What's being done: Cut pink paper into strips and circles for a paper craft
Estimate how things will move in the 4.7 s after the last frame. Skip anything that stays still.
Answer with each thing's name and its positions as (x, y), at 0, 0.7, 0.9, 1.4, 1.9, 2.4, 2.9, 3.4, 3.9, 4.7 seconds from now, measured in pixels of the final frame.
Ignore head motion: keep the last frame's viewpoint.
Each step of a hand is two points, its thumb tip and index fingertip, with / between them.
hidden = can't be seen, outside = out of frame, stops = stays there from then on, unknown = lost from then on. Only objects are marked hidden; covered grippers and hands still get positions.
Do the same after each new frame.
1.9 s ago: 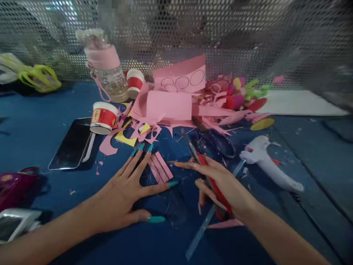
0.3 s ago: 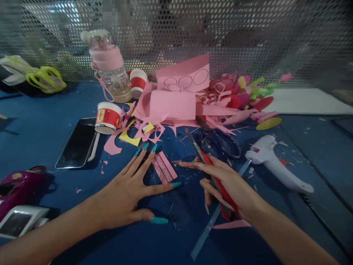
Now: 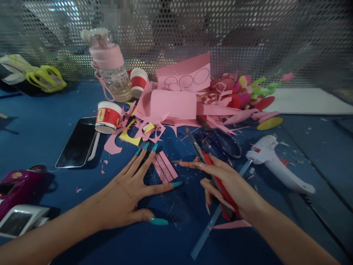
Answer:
red utility knife: (213, 175) (213, 175) (213, 176) (212, 176) (208, 177) (213, 177) (214, 177) (214, 177) (213, 177) (197, 167)
right hand: (196, 159)/(192, 160) (195, 159)/(184, 158) (196, 159)/(184, 159) (195, 159)/(184, 160) (192, 168)/(197, 159) (196, 162)/(202, 158) (193, 162)/(200, 159) (192, 162)/(202, 161) (192, 161)/(200, 159) (190, 175)/(190, 160)

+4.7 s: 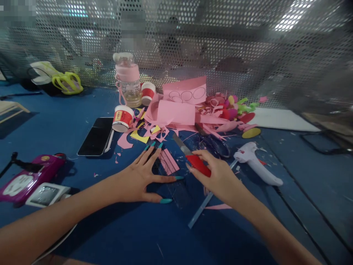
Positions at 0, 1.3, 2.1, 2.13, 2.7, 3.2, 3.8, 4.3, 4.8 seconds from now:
red utility knife: (196, 161) (194, 181) (198, 181) (198, 181) (198, 183) (200, 184) (202, 187) (206, 195) (215, 205)
clear plastic ruler: (171, 178) (156, 191) (156, 189) (156, 189) (158, 187) (159, 186) (160, 187) (161, 188) (162, 190)
right hand: (191, 167)/(191, 156) (177, 164)/(172, 154) (175, 162)/(171, 149) (175, 162)/(171, 149) (175, 162)/(170, 153) (175, 162)/(174, 154) (178, 166)/(175, 157) (183, 171)/(179, 163) (189, 179)/(183, 168)

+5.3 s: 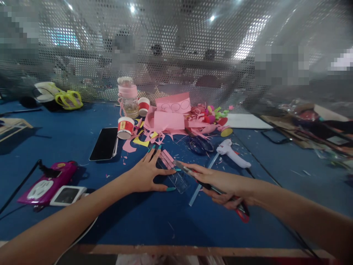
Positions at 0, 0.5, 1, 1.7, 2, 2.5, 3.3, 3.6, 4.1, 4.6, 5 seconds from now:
red utility knife: (215, 190) (221, 194) (201, 156) (194, 150) stops
small pink paper with ruled strips: (168, 159) (169, 160) (169, 160) (166, 157) (166, 157) (171, 150) (173, 162) (173, 162) (174, 167) (173, 171) (174, 170)
right hand: (192, 170)/(184, 166) (198, 176)/(187, 171) (195, 157)/(199, 147) (168, 154)/(173, 151) (167, 155)/(171, 151) (172, 146)/(173, 147) (173, 148)/(169, 155) (173, 149)/(170, 154) (175, 149)/(176, 158) (174, 150)/(175, 162) (176, 149)/(177, 161)

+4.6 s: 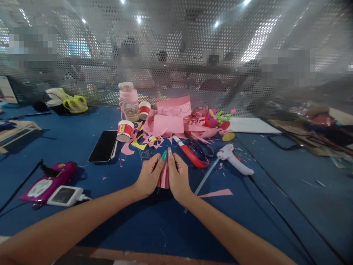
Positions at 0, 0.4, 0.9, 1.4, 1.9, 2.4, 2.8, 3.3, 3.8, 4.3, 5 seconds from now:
red utility knife: (190, 153) (190, 153) (190, 153) (190, 153) (190, 153) (188, 153) (192, 147) (191, 147) (195, 148) (196, 152) (189, 161)
small pink paper with ruled strips: (164, 174) (165, 174) (164, 166) (164, 155) (169, 164) (168, 166) (168, 166) (168, 166) (171, 167) (168, 164) (170, 174)
clear plastic ruler: (157, 177) (157, 177) (157, 177) (157, 177) (154, 176) (146, 169) (149, 170) (155, 174) (153, 179) (153, 179) (149, 180)
left hand: (165, 157)/(162, 167) (166, 157)/(164, 166) (155, 163)/(163, 164) (156, 153)/(159, 142) (162, 198)/(156, 158) (146, 202)/(162, 171) (148, 185)/(167, 173) (160, 198)/(174, 190) (166, 177)/(174, 160) (163, 159)/(162, 149) (138, 171)/(158, 164)
right hand: (169, 154)/(169, 165) (170, 153)/(171, 165) (180, 146)/(173, 164) (171, 151)/(172, 168) (172, 156)/(176, 168) (190, 158)/(194, 149) (193, 151)/(195, 149) (196, 153)/(193, 146) (190, 146)/(191, 145) (189, 148)/(188, 149) (176, 160)/(179, 150)

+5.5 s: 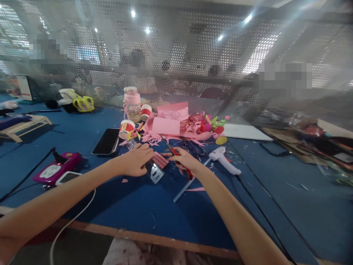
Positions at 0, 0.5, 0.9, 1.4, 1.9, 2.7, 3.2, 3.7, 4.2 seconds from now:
red utility knife: (180, 160) (181, 159) (182, 158) (180, 157) (182, 154) (176, 155) (170, 158) stops
small pink paper with ruled strips: (161, 160) (161, 160) (162, 159) (160, 153) (161, 153) (158, 153) (156, 155) stops
clear plastic ruler: (148, 163) (157, 162) (156, 160) (156, 155) (157, 154) (155, 155) (152, 156) stops
left hand: (143, 165)/(150, 162) (154, 173)/(167, 155) (156, 195)/(167, 172) (158, 189)/(167, 168) stops
right hand: (169, 159)/(169, 152) (172, 158)/(169, 152) (172, 158)/(169, 154) (172, 158)/(169, 153) (172, 154)/(177, 148) (172, 157)/(167, 147) (169, 162)/(160, 152) stops

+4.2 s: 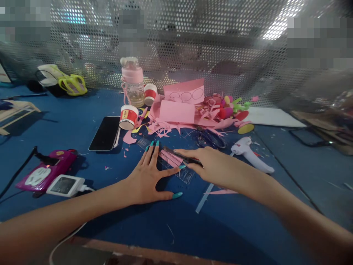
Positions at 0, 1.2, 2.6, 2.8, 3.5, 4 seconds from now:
red utility knife: (190, 160) (210, 176) (230, 178) (225, 174) (208, 156) (198, 145)
small pink paper with ruled strips: (170, 158) (171, 158) (170, 161) (170, 161) (175, 165) (175, 165)
clear plastic ruler: (165, 160) (168, 160) (171, 164) (170, 165) (171, 171) (171, 171)
narrow pink paper strip: hidden hidden (179, 157) (179, 157) (180, 155) (186, 148)
left hand: (175, 196)/(180, 168) (176, 197)/(181, 169) (174, 195)/(182, 171) (171, 193)/(179, 171) (178, 155)/(180, 145) (186, 147)/(187, 161)
right hand: (190, 163)/(175, 150) (206, 176)/(188, 159) (224, 181)/(205, 163) unknown

